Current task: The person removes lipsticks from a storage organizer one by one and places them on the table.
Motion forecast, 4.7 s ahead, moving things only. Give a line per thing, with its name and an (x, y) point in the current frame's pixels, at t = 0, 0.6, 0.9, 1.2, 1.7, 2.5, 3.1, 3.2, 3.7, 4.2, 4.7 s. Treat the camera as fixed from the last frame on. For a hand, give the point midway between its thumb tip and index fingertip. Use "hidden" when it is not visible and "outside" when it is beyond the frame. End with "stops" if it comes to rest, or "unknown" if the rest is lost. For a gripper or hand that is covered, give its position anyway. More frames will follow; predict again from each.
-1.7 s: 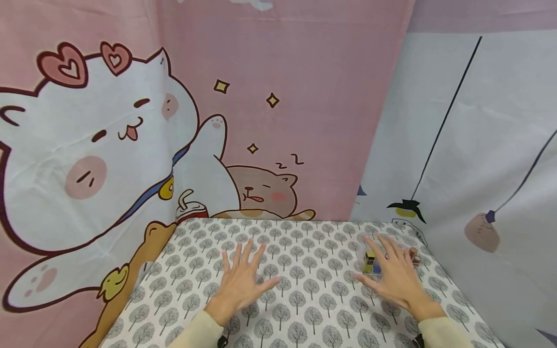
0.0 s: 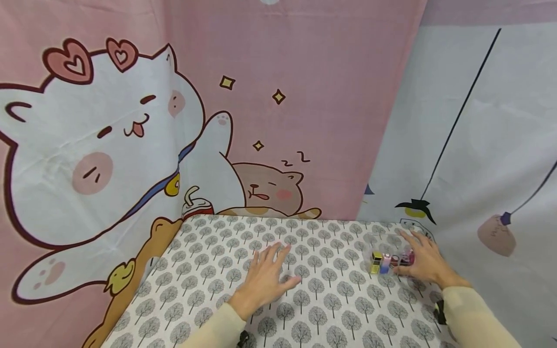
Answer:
clear plastic lipstick organizer: (392, 257) (388, 258) (383, 260) (377, 262) (370, 266) (359, 269) (350, 272) (348, 273) (341, 274) (328, 276) (317, 279)
gold lipstick with black band: (375, 263) (370, 263) (365, 264) (357, 266) (348, 269) (338, 274) (329, 275) (327, 275) (319, 279) (305, 282) (295, 285)
pink and blue gradient lipstick: (385, 264) (380, 265) (374, 266) (367, 268) (358, 271) (348, 275) (339, 279) (338, 280) (329, 282) (316, 285) (305, 287)
dark red and silver lipstick: (394, 264) (390, 265) (383, 267) (376, 269) (368, 272) (358, 276) (348, 280) (347, 280) (338, 282) (325, 285) (314, 288)
left hand: (302, 262) (308, 261) (311, 261) (318, 262) (326, 262) (339, 264) (339, 265) (338, 265) (327, 266) (315, 270) (304, 271)
right hand: (404, 250) (402, 253) (398, 255) (392, 257) (385, 260) (374, 263) (364, 265) (363, 265) (355, 267) (345, 269) (336, 272)

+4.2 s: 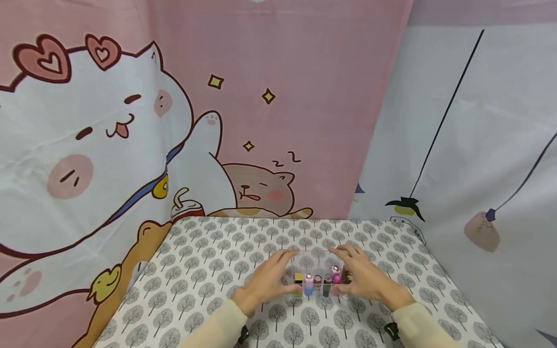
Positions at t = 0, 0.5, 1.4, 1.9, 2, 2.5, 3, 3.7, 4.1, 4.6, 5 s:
clear plastic lipstick organizer: (320, 276) (309, 280) (298, 282) (292, 282) stops
gold lipstick with black band: (298, 283) (287, 287) (275, 288) (269, 289) (269, 289) (269, 289) (269, 289) (269, 289) (270, 284) (273, 270) (272, 258)
pink and blue gradient lipstick: (308, 285) (297, 288) (285, 290) (280, 290) stops
dark red and silver lipstick: (318, 285) (307, 288) (295, 291) (290, 290) stops
left hand: (307, 270) (296, 272) (283, 273) (278, 273) (278, 273) (277, 274) (279, 279) (280, 284) (281, 278) (282, 266) (280, 257)
right hand: (337, 269) (328, 272) (317, 275) stops

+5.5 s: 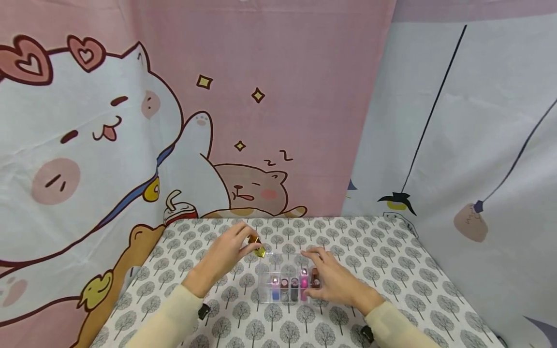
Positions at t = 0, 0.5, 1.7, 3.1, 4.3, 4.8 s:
gold lipstick with black band: (258, 247) (247, 246) (246, 269) (247, 267) hidden hidden
left hand: (265, 245) (255, 243) (257, 263) (263, 253) (283, 279) (285, 281)

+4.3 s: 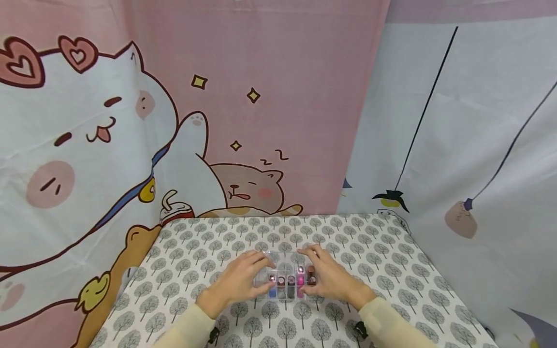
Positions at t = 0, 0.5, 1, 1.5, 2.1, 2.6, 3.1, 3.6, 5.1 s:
pink and blue gradient lipstick: (272, 287) (272, 287) (272, 287) (271, 287) (271, 286) (272, 284) (269, 279) (265, 271) (239, 250)
left hand: (280, 277) (282, 280) (281, 280) (281, 281) (280, 280) (280, 278) (278, 272) (273, 266) (243, 247)

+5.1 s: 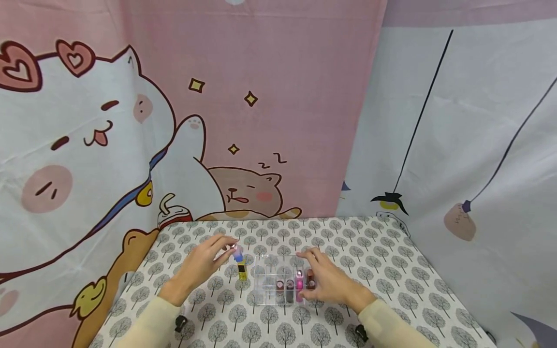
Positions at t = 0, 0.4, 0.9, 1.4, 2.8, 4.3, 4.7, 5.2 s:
pink and blue gradient lipstick: (237, 253) (231, 252) (229, 256) (229, 261) (230, 271) stops
left hand: (241, 250) (235, 247) (234, 252) (234, 256) (236, 266) (243, 258) (250, 259) (260, 262)

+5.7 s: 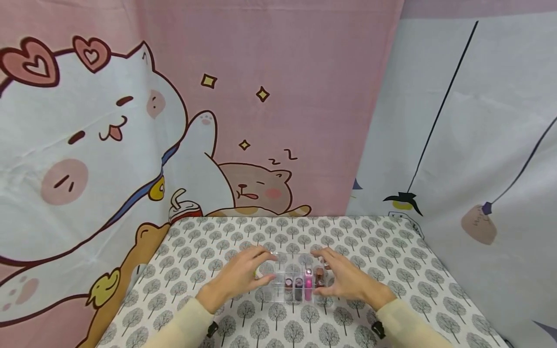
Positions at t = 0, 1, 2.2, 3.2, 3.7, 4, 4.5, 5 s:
dark red and silver lipstick: (288, 288) (288, 288) (288, 286) (287, 281) (285, 276) (281, 272) (274, 270) (261, 266)
left hand: (282, 270) (298, 283) (299, 287) (297, 277) (294, 275) (290, 272) (284, 269) (273, 267)

